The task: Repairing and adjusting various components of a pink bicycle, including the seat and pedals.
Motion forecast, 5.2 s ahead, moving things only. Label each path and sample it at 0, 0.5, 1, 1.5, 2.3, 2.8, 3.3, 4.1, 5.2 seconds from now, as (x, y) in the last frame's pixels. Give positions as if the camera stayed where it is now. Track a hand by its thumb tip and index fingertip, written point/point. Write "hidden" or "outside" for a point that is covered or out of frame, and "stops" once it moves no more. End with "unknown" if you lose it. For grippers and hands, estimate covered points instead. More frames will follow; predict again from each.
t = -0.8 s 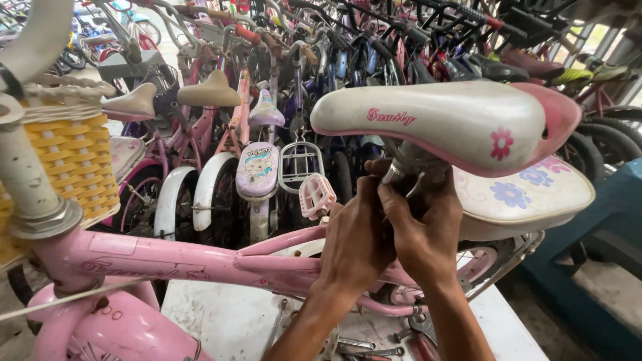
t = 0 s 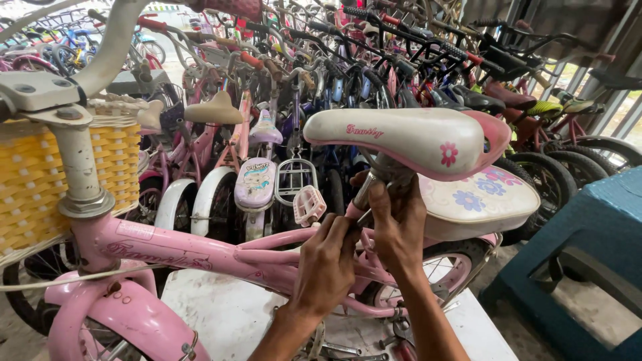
metal open-end wrench: hidden hidden hidden hidden (391, 229) (377, 209) (368, 206) (396, 215) (374, 209)
left hand: (350, 234)/(353, 226) (349, 239)/(351, 226) (341, 242)/(347, 228) (405, 110)/(359, 131) (402, 117)/(361, 131) (404, 118)/(365, 130) (400, 120)/(361, 132) (404, 121)/(366, 131) (410, 153)/(373, 159)
right hand: (373, 184)/(377, 171) (365, 185)/(369, 173) (376, 200)/(374, 197) (341, 304)/(343, 285) (393, 229)/(383, 223) (378, 214)/(366, 208) (375, 210)/(360, 200) (401, 216)/(386, 215) (371, 237)/(344, 268)

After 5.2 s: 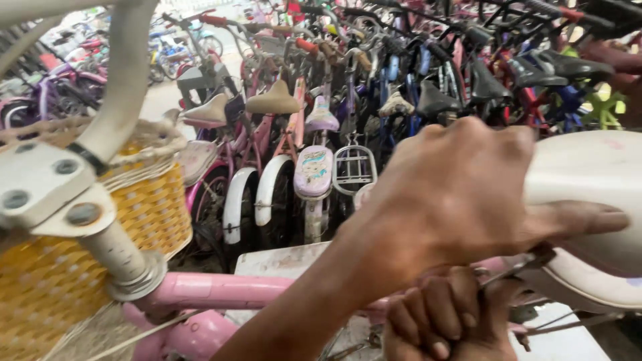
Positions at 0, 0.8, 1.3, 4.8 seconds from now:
metal open-end wrench: (499, 277) (516, 285) (534, 288) hidden
left hand: (616, 218)/(502, 199) (606, 218)/(504, 190) (615, 224)/(502, 183) outside/(546, 192)
right hand: (493, 323)/outside (544, 290)/(500, 324) (564, 303)/(506, 331) unknown

